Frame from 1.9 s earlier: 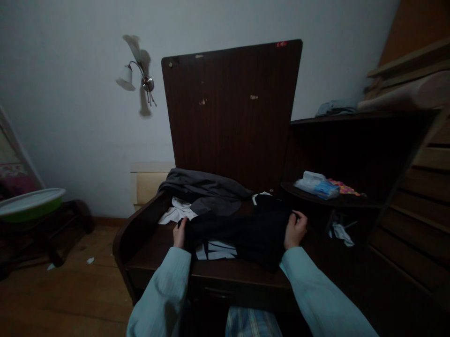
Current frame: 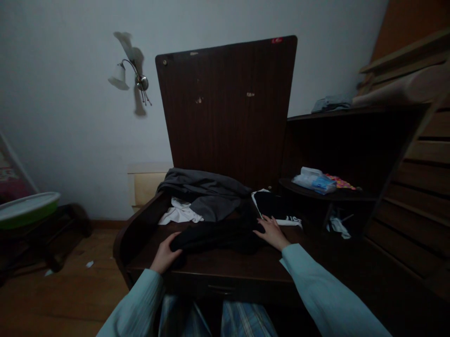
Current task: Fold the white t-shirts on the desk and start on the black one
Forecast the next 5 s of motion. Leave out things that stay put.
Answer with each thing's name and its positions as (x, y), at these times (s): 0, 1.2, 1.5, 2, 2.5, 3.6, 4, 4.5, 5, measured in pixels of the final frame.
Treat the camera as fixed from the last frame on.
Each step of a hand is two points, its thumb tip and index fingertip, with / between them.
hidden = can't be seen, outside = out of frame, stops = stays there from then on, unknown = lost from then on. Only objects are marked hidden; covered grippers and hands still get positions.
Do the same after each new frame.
black t-shirt with pale blue print: (218, 235) (192, 186) stops
black t-shirt with yellow and white print: (277, 208) (274, 204) (275, 204) (304, 208) (238, 224) (234, 233) (238, 238) (233, 237) (230, 231)
left hand: (181, 250)/(183, 236) (195, 221)/(192, 209) (214, 222)/(213, 214) (212, 223)/(213, 219) (217, 220)/(218, 221) (203, 213)/(216, 218) (225, 237)/(225, 233) unknown
right hand: (255, 232)/(254, 226) (264, 215)/(269, 209) (276, 209)/(279, 210) (308, 215)/(306, 207) (261, 226)/(259, 224) (267, 214)/(270, 209) (272, 213)/(280, 208) (257, 216)/(256, 216) (254, 219)/(252, 221)

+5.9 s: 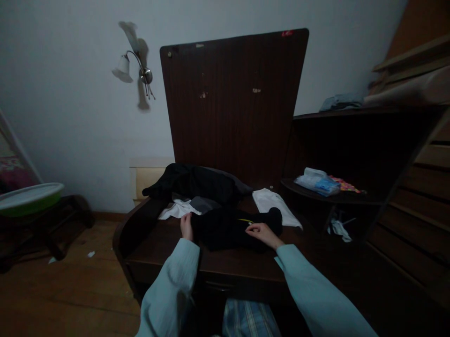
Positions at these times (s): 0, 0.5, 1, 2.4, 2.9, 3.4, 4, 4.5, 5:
black t-shirt with yellow and white print: (231, 228) (236, 229) (232, 228) (235, 231) (236, 230) (225, 227) (227, 230) (228, 223) (239, 230)
left hand: (190, 217)/(190, 215) (217, 233)/(227, 227) (207, 232)/(211, 230) (207, 228)/(210, 235) (212, 235)/(212, 236) (182, 222)/(182, 221) (196, 232)/(195, 228) (186, 221)/(193, 214) (189, 233)/(196, 226)
right hand: (245, 232)/(246, 234) (247, 229)/(246, 226) (261, 213)/(261, 213) (256, 225)/(254, 222) (262, 216)/(262, 216) (268, 217)/(268, 212) (255, 226)/(253, 217) (269, 218)/(270, 210) (275, 215)/(274, 208)

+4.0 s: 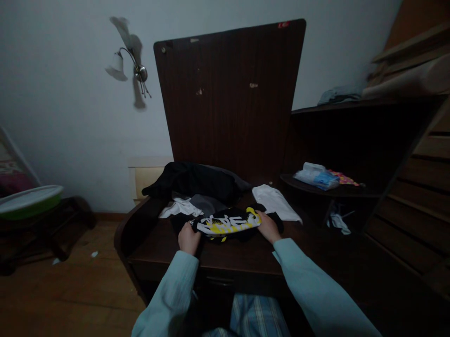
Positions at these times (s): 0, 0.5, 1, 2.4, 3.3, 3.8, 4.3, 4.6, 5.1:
black t-shirt with yellow and white print: (227, 226) (228, 218) (240, 226) (196, 179) stops
white t-shirt: (276, 202) (276, 202) (276, 202) (276, 202) hidden hidden (237, 229) (238, 233) (248, 223)
left hand: (197, 229)/(195, 225) (187, 218)/(193, 211) (190, 230)/(196, 223) (195, 212)/(199, 205) (204, 215)/(208, 214) (212, 216)/(215, 217) (207, 208)/(214, 209) (214, 220)/(216, 210) (202, 216)/(205, 215)
right hand: (255, 221)/(253, 213) (268, 213)/(270, 205) (274, 210)/(274, 202) (262, 208)/(265, 204) unknown

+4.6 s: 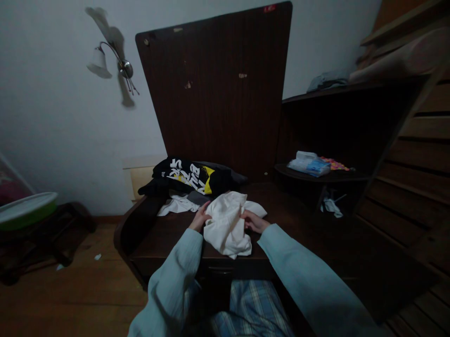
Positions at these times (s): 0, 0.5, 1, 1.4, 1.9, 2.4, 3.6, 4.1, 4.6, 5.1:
white t-shirt: (229, 222) (240, 212) (239, 215) (236, 218) (235, 218) (229, 216) (233, 227) (237, 229) (234, 228) (233, 227)
left hand: (212, 214)/(213, 204) (200, 211)/(203, 210) (223, 220)/(223, 218) (211, 211)/(214, 217) (213, 214)/(213, 216) (171, 212)/(173, 211) (181, 214)/(185, 208) (201, 238)/(199, 240) (198, 233)/(194, 224) (188, 231)/(188, 228)
right hand: (241, 215)/(240, 216) (282, 201)/(281, 203) (253, 206)/(258, 194) (251, 205)/(251, 210) (264, 200)/(264, 203) (302, 197)/(299, 198) (261, 205)/(265, 209) (269, 234)/(264, 227) (271, 215)/(270, 218) (276, 221)/(277, 225)

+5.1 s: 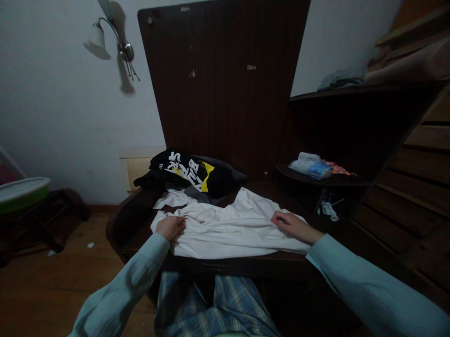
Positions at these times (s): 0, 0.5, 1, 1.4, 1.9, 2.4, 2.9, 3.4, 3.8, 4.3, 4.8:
white t-shirt: (233, 227) (231, 228) (235, 209) (236, 200) (242, 219) (239, 223) (238, 216) (242, 225) (246, 241) (215, 165) (198, 166)
left hand: (184, 227)/(183, 224) (178, 224)/(179, 227) (171, 197)/(170, 196) (166, 178)/(166, 175) (177, 210)/(180, 208) (168, 219)/(169, 217) (151, 196)/(150, 195) (173, 234)/(172, 230) (160, 235)/(159, 228) (123, 161)/(123, 159) (190, 202)/(190, 193)
right hand: (275, 222)/(275, 226) (270, 219)/(269, 220) (280, 188)/(279, 190) (288, 169)/(288, 171) (282, 202)/(282, 201) (290, 218)/(289, 217) (305, 202)/(304, 196) (290, 223)/(285, 215) (296, 213)/(289, 210) (256, 153)/(257, 147) (247, 200)/(246, 201)

